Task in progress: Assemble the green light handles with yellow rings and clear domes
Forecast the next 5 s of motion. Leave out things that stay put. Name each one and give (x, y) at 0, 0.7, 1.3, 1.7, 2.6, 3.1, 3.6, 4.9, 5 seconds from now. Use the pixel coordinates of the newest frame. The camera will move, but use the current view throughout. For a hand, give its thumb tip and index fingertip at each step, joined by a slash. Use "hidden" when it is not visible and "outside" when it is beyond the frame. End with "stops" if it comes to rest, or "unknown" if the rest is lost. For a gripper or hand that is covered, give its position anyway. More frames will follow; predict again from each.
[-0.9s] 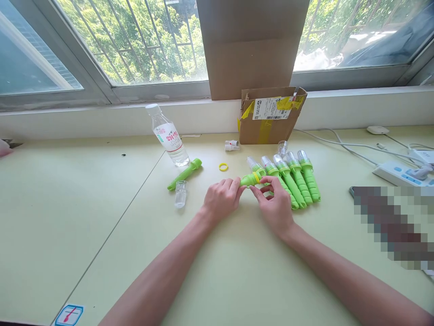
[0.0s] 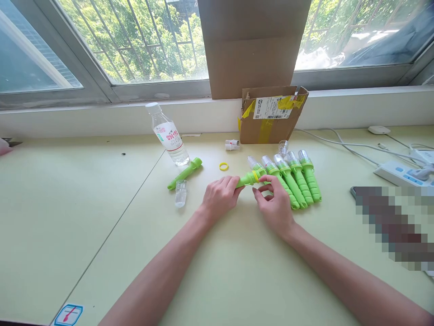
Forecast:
left hand: (242, 186)/(239, 183) (245, 192)/(241, 185) (244, 186)/(242, 183) (245, 188)/(241, 184) (250, 189)/(245, 189) (251, 186)/(246, 191) (252, 192)/(243, 191) stops

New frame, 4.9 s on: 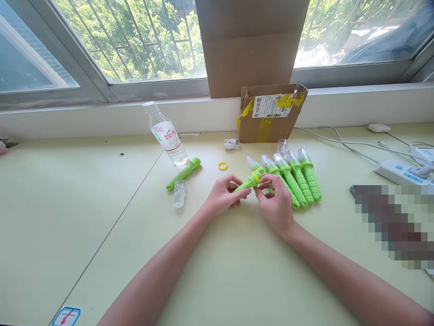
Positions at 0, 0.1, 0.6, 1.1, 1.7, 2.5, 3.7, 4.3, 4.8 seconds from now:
left hand: (252, 190)/(243, 190) (253, 190)/(242, 191) (250, 187)/(244, 192) (255, 194)/(247, 194) (252, 187)/(248, 200) (252, 189)/(247, 194) (250, 185)/(248, 198) (253, 184)/(245, 193) (246, 181)/(243, 198)

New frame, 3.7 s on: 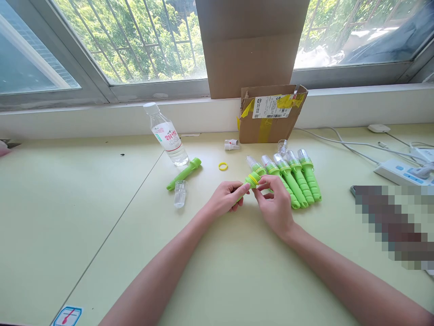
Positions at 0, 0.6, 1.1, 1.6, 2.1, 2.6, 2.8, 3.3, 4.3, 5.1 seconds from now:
left hand: (251, 185)/(249, 198) (253, 185)/(245, 193) (247, 181)/(243, 198) (243, 179)/(242, 199) (254, 193)/(243, 195) (253, 190)/(250, 201) (255, 191)/(248, 198) (254, 191)/(252, 196) (255, 192)/(246, 191) (251, 186)/(248, 195)

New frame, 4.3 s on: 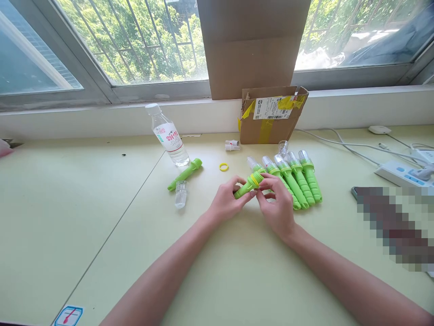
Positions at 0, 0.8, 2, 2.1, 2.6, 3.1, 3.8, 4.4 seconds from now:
green light handle: (248, 186) (248, 184) (245, 189) (245, 189) (244, 190) (245, 190) (245, 194) (244, 194)
left hand: (256, 193)/(246, 191) (252, 186)/(249, 196) (255, 192)/(249, 196) (254, 189)/(250, 196) (259, 197)/(242, 194) (256, 193)/(250, 198) (251, 184)/(251, 200) (250, 183)/(248, 192)

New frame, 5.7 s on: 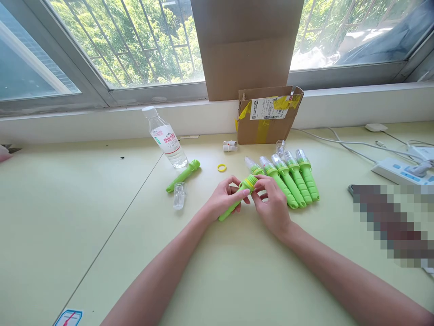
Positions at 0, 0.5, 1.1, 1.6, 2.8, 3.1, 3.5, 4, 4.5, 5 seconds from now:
green light handle: (240, 193) (240, 193) (244, 187) stops

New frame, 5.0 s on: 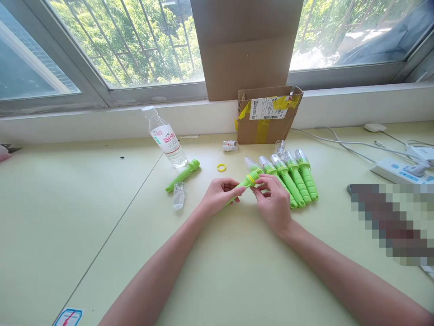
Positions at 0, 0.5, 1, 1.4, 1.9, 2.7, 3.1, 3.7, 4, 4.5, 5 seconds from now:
green light handle: (243, 186) (242, 186) (243, 184) (241, 186) (240, 184) (241, 185) (243, 185) (244, 184) (239, 189) (233, 194) (234, 193)
left hand: (247, 188)/(244, 192) (248, 192)/(240, 192) (246, 187)/(242, 194) (247, 193)/(238, 190) (243, 188)/(239, 189) (243, 191)/(241, 189) (245, 191)/(241, 189) (243, 185)/(237, 200) (241, 183)/(240, 200) (238, 182)/(239, 201) (239, 180)/(241, 197)

